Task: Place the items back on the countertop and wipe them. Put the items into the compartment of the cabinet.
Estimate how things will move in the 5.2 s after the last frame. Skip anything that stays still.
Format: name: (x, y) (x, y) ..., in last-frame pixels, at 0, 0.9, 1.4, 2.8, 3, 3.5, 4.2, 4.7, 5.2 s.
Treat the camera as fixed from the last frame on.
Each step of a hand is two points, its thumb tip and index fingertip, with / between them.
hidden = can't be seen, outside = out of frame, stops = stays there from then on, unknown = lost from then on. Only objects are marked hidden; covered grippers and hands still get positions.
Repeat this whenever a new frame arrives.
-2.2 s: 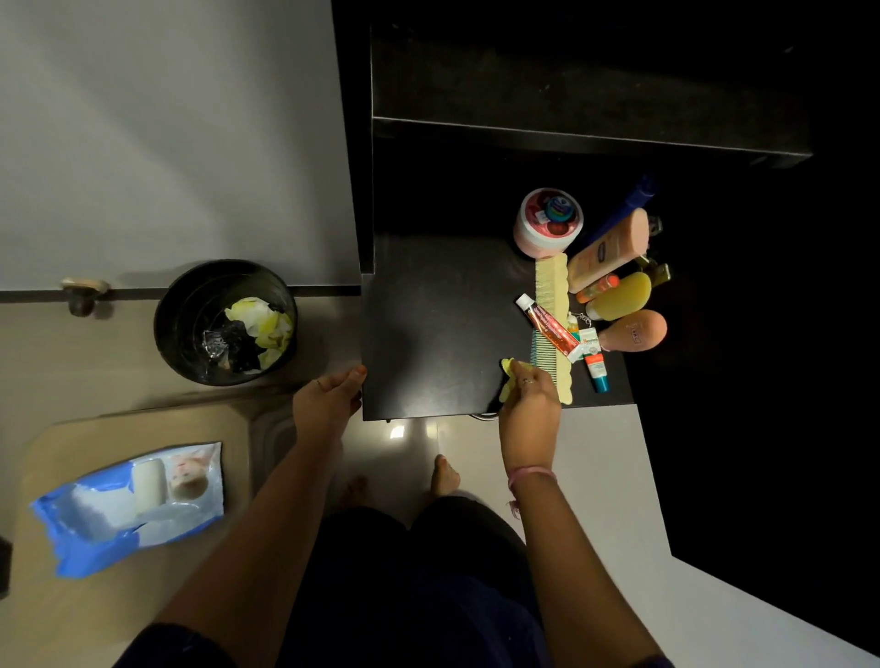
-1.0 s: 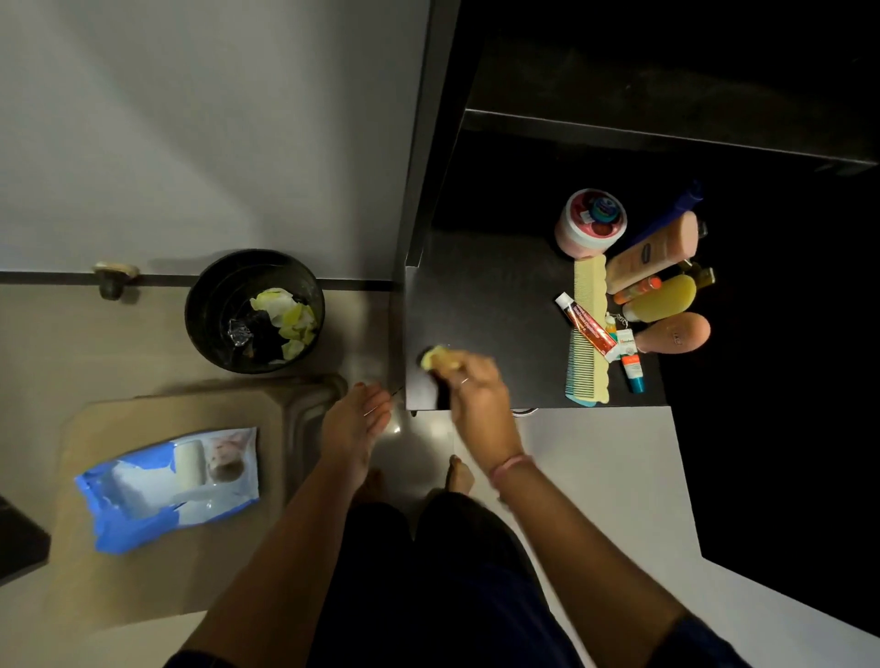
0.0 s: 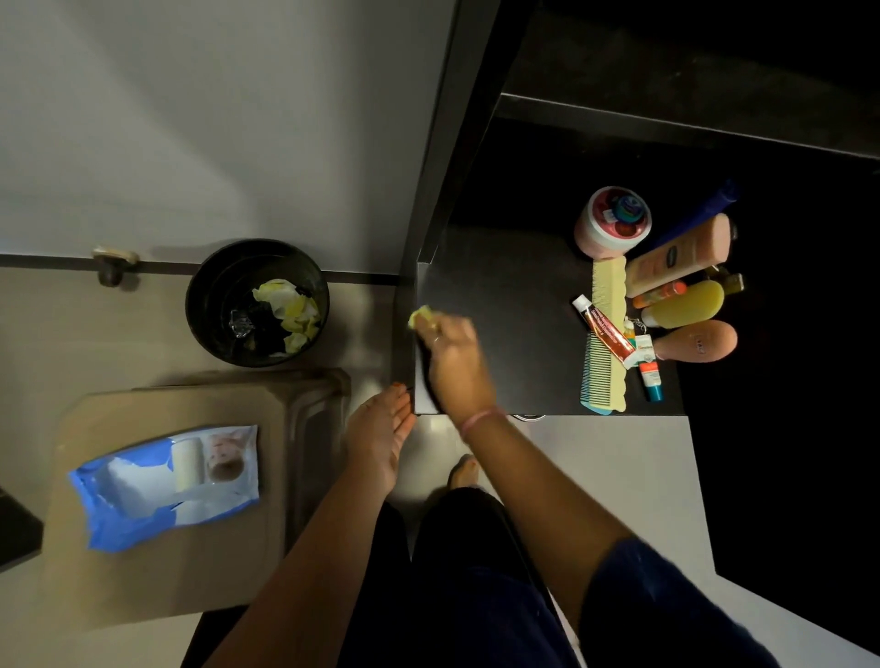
yellow wipe: (421, 318) (421, 312) hidden (422, 402) (396, 404) (295, 285) (295, 314) stops
left hand: (400, 391)/(405, 388) (414, 376)/(417, 372) (413, 376)/(411, 373) (393, 433)/(406, 443) (355, 418)/(373, 415) (206, 299)/(224, 295) (279, 370)/(275, 369) (520, 387)/(522, 383) (611, 357)/(623, 354)
right hand: (438, 343)/(419, 320) (437, 336)/(420, 311) (541, 215)/(532, 209) (424, 473)/(407, 431) (373, 428)/(363, 410) (240, 307)/(251, 276) (333, 329)/(333, 323) (595, 346)/(592, 370) (654, 363)/(646, 353)

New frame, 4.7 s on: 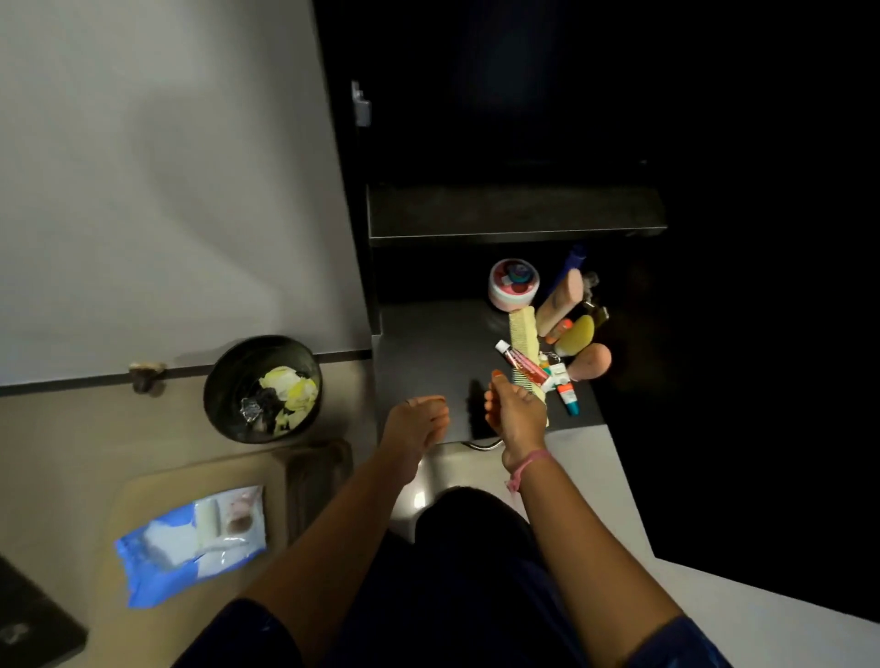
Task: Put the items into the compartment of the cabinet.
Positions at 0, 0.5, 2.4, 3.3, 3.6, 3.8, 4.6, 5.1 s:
pair of yellow and teal combs: (527, 361) (527, 361) (535, 368) (528, 329) (533, 182) outside outside outside
red toothpaste tube: (524, 365) (524, 365) (498, 360) stops
left hand: (444, 412)/(437, 407) (520, 383)/(525, 379) (512, 382)/(501, 379) (514, 309)/(519, 298) (515, 167)/(516, 152) outside outside outside
right hand: (492, 375)/(489, 391) (557, 383)/(551, 376) (542, 391)/(538, 380) (586, 366)/(562, 340) (593, 290)/(630, 181) (749, 78)/outside outside outside

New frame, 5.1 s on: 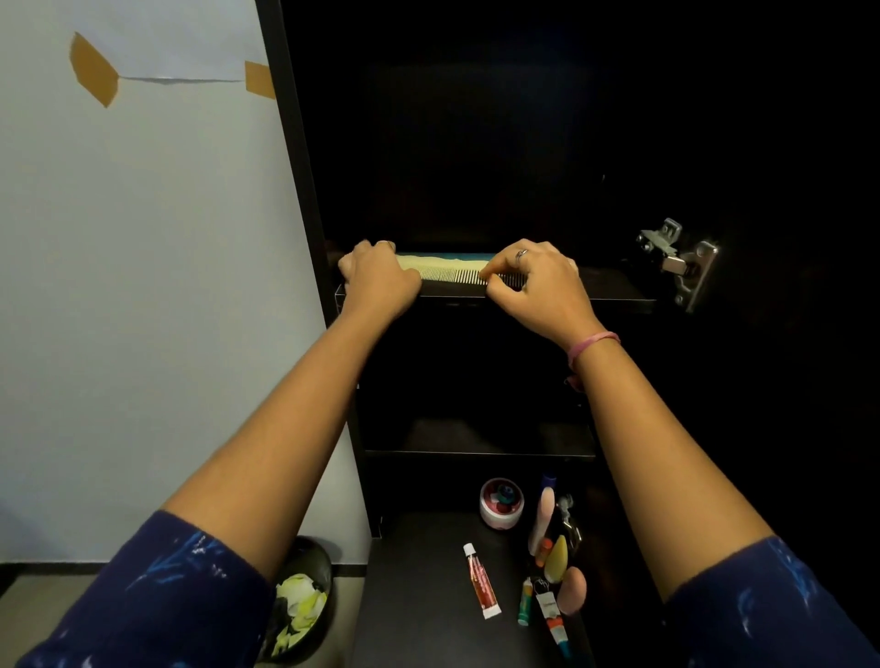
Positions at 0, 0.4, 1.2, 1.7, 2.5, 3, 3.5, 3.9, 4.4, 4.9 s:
round pink cream jar: (502, 503) (502, 503) (502, 503) (484, 508) (450, 518) (416, 464) (406, 415) (405, 409) stops
small teal balm tin: (506, 496) (506, 496) (506, 496) (489, 506) (454, 525) (434, 457) (455, 424) (450, 422) stops
left hand: (412, 271)/(391, 244) (425, 288)/(421, 257) (471, 538)/(463, 504) (493, 515)/(487, 505) (469, 543)/(442, 502) (446, 492)/(404, 441) (435, 431)/(390, 400) (428, 430)/(375, 406) (475, 508)/(475, 484) (545, 492)/(544, 494)
right hand: (491, 272)/(480, 272) (532, 258)/(516, 252) (519, 530)/(520, 506) (500, 502)/(496, 503) (452, 524)/(452, 505) (429, 463)/(433, 448) (450, 428)/(454, 415) (445, 430)/(456, 405) (546, 503)/(555, 502) (545, 496)/(555, 489)

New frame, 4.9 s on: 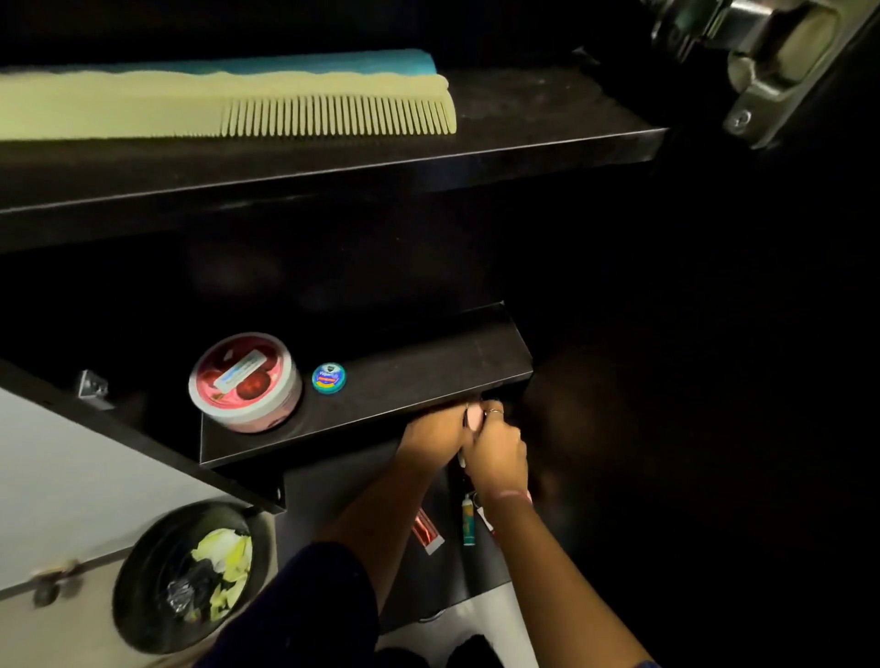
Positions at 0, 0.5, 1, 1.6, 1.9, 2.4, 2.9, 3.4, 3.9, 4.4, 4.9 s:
dark blue bottle: (458, 411) (445, 420) (404, 473) (378, 392) (365, 346) (371, 331) (371, 322) stops
pink Vaseline lotion bottle: (473, 420) (460, 436) (467, 465) (491, 360) (450, 319) (432, 313) stops
yellow squeeze bottle: (495, 473) (495, 473) (495, 473) (495, 473) (495, 473) (495, 473) (495, 473) (495, 473) (501, 463) (497, 454) (510, 464)
peach squeeze bottle: (516, 505) (516, 505) (516, 505) (516, 505) (516, 505) (516, 505) (516, 505) (516, 505) (512, 494) (514, 487) (545, 494)
left hand: (474, 417)/(472, 414) (435, 417)/(429, 410) (399, 468)/(380, 439) (364, 362)/(343, 309) (367, 305)/(342, 277) (388, 292)/(353, 267) (386, 316)/(328, 286) (471, 483)/(457, 444) (513, 470)/(498, 433) (512, 460)/(495, 426) (526, 471)/(505, 420)
right hand: (475, 421)/(484, 407) (466, 432)/(473, 417) (479, 468)/(487, 440) (516, 344)/(520, 301) (469, 299)/(472, 265) (447, 300)/(455, 272) (481, 331)/(479, 291) (535, 501)/(538, 485) (500, 530)/(507, 507) (517, 482)/(518, 482) (550, 488)/(548, 476)

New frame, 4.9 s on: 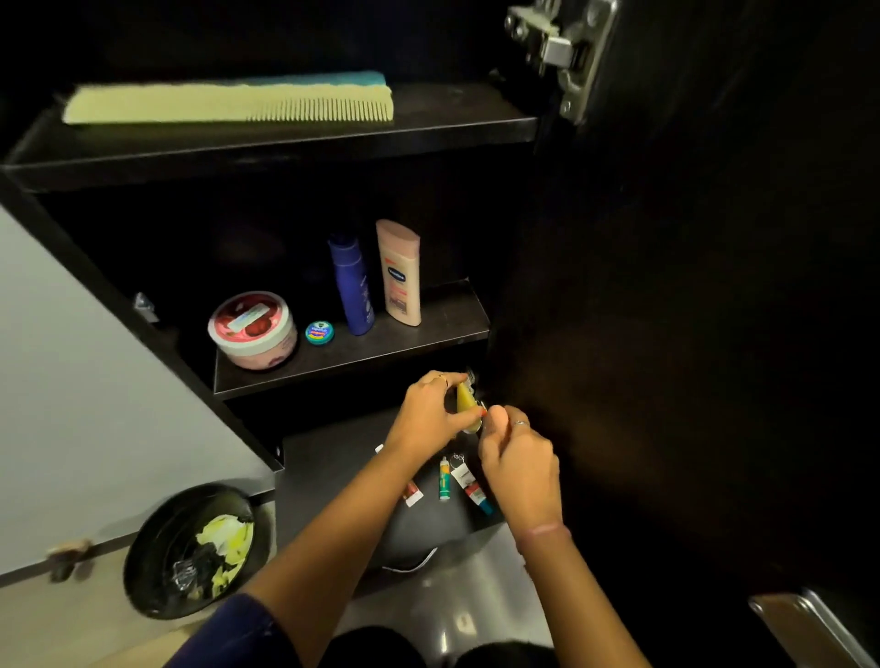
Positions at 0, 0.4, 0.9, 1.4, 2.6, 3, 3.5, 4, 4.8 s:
yellow squeeze bottle: (467, 405) (420, 351) hidden hidden hidden hidden hidden hidden hidden
peach squeeze bottle: (494, 424) (470, 355) outside hidden hidden hidden hidden hidden hidden
white tube with teal cap: (472, 488) (472, 488) (472, 488) (472, 488) (472, 488) (472, 488) (472, 488) (461, 472) (451, 489)
red toothpaste tube: (408, 489) (408, 489) (408, 489) (408, 489) (408, 489) (408, 489) (408, 489) (396, 471) (392, 473)
left hand: (480, 408)/(465, 370) (439, 350)/(411, 281) unknown
right hand: (496, 417)/(497, 412) (473, 341)/(474, 305) outside unknown

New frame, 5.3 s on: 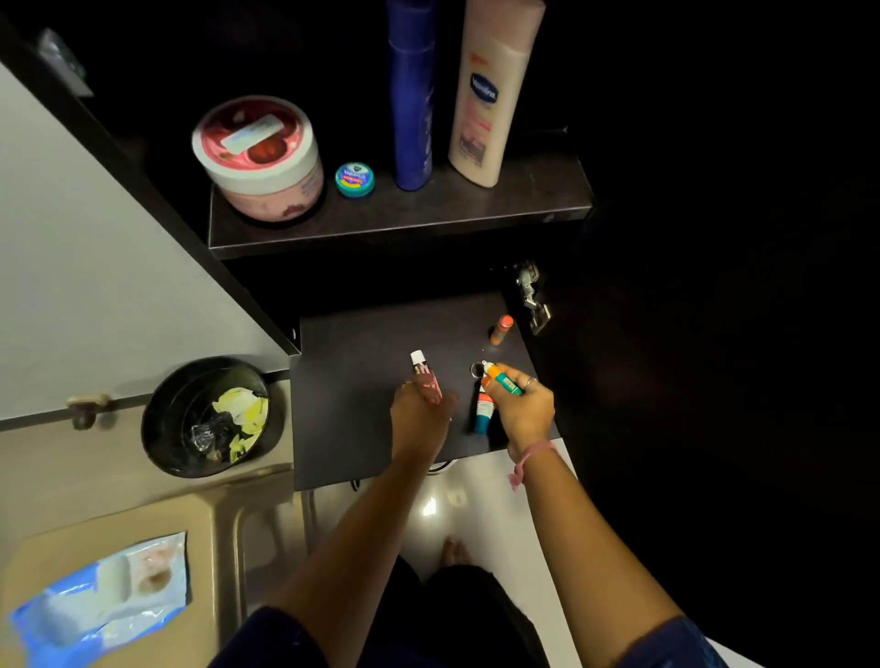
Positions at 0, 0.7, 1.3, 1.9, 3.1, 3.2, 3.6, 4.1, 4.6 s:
white tube with teal cap: (484, 410) (501, 295) hidden outside outside outside outside hidden hidden
small green and orange tube: (503, 379) (598, 238) hidden hidden outside outside outside hidden hidden
red toothpaste tube: (426, 379) (432, 399) (432, 399) (432, 399) (432, 399) (432, 399) (432, 399) (437, 385) (442, 360)
left hand: (451, 392)/(438, 393) (511, 329)/(519, 269) unknown
right hand: (487, 380)/(497, 369) (571, 246)/(537, 243) unknown

